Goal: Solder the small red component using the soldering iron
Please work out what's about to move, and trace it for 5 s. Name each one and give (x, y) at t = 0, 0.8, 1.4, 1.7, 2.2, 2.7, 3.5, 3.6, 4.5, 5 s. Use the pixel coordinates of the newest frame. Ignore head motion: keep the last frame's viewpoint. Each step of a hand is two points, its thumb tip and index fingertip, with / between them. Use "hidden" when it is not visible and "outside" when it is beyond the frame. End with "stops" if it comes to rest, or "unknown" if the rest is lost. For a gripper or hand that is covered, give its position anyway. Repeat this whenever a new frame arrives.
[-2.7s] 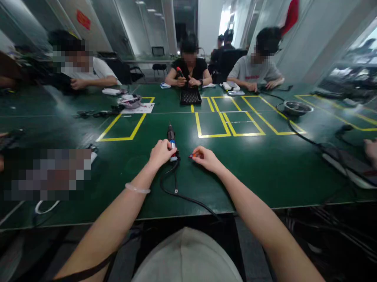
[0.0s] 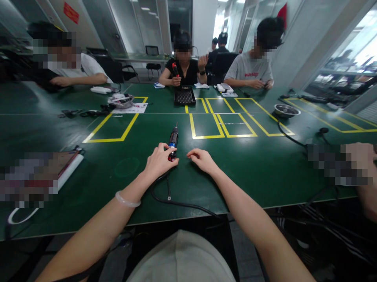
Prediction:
black and blue corded soldering tool: (173, 143) (126, 142) stops
small red component: (175, 159) (126, 157) (125, 159) (123, 159) (139, 154) (189, 153) (187, 154) stops
left hand: (178, 160)/(177, 150) (128, 157)/(127, 149) (129, 161)/(122, 156) (128, 158)/(119, 156) (142, 157)/(139, 155) (189, 155)/(190, 154) (187, 156)/(187, 151) (187, 156)/(187, 151) (122, 149)/(112, 149) (129, 149)/(120, 152)

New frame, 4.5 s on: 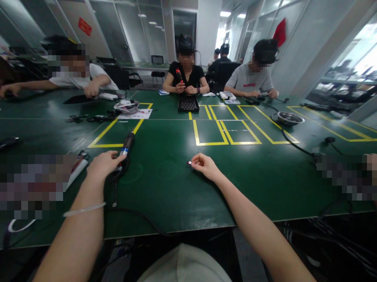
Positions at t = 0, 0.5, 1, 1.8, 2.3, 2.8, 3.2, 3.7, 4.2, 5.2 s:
black and blue corded soldering tool: (126, 149) (128, 149) (167, 149) (181, 150) (180, 150) (181, 150) (176, 148) (134, 148) (122, 147) (121, 148)
small red component: (190, 163) (190, 163) (190, 163) (186, 165) (187, 165) (188, 164) (170, 164) (146, 164) (121, 163) (190, 159)
left hand: (126, 154)/(117, 154) (134, 155)/(124, 157) (171, 156)/(164, 158) (184, 158)/(181, 149) (188, 160)/(183, 151) (190, 165)/(184, 151) (182, 166)/(178, 151) (138, 162)/(134, 150) (125, 163)/(116, 163) (188, 160)/(191, 158)

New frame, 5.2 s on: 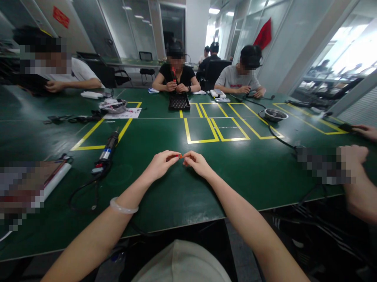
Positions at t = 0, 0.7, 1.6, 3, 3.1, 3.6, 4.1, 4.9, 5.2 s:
right hand: (185, 159)/(183, 159) (182, 159)/(185, 163) (182, 166)/(181, 160) stops

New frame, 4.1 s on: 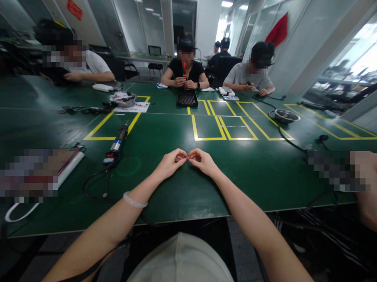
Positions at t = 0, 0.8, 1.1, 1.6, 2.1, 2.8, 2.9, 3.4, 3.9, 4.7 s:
black and blue corded soldering tool: (118, 141) (118, 141) (118, 141) (118, 141) (119, 141) (163, 142) (174, 143) (187, 144) stops
left hand: (187, 160)/(188, 158) (188, 160)/(189, 157) (186, 158)/(187, 155) (178, 152)/(179, 147) (116, 149)/(108, 151) (166, 149)/(159, 152) (176, 150)/(169, 153) (187, 152)/(180, 145) (186, 151)/(184, 144) (190, 160)/(188, 145)

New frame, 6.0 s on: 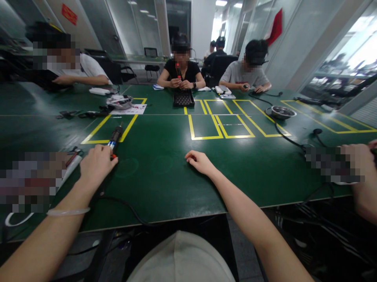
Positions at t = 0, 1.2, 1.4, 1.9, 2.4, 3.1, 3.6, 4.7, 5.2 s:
small red component: (113, 157) (185, 154) stops
left hand: (118, 157)/(110, 155) (185, 159)/(186, 154) (184, 157)/(185, 155) (184, 158)/(184, 156) (185, 158)/(186, 155) (184, 154)/(185, 158) (184, 155)/(187, 157) (184, 158)/(184, 155) (161, 143)/(161, 140)

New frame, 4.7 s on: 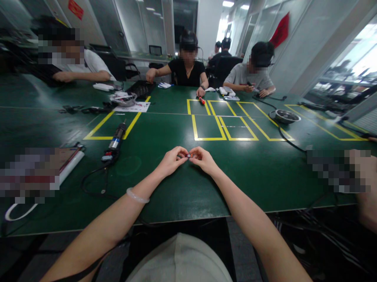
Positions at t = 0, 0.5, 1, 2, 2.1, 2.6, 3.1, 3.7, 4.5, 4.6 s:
black and blue corded soldering tool: (117, 139) (117, 139) (141, 142) (181, 146) (182, 146) (181, 146) (181, 145) (182, 145) (150, 142) (140, 142)
left hand: (188, 158)/(188, 155) (165, 142)/(165, 139) unknown
right hand: (189, 160)/(190, 154) (191, 158)/(192, 154) (190, 159)/(190, 155) (190, 164)/(189, 160) (189, 164)/(189, 161) (186, 165)/(188, 162) (190, 165)/(185, 159) (192, 162)/(191, 159) stops

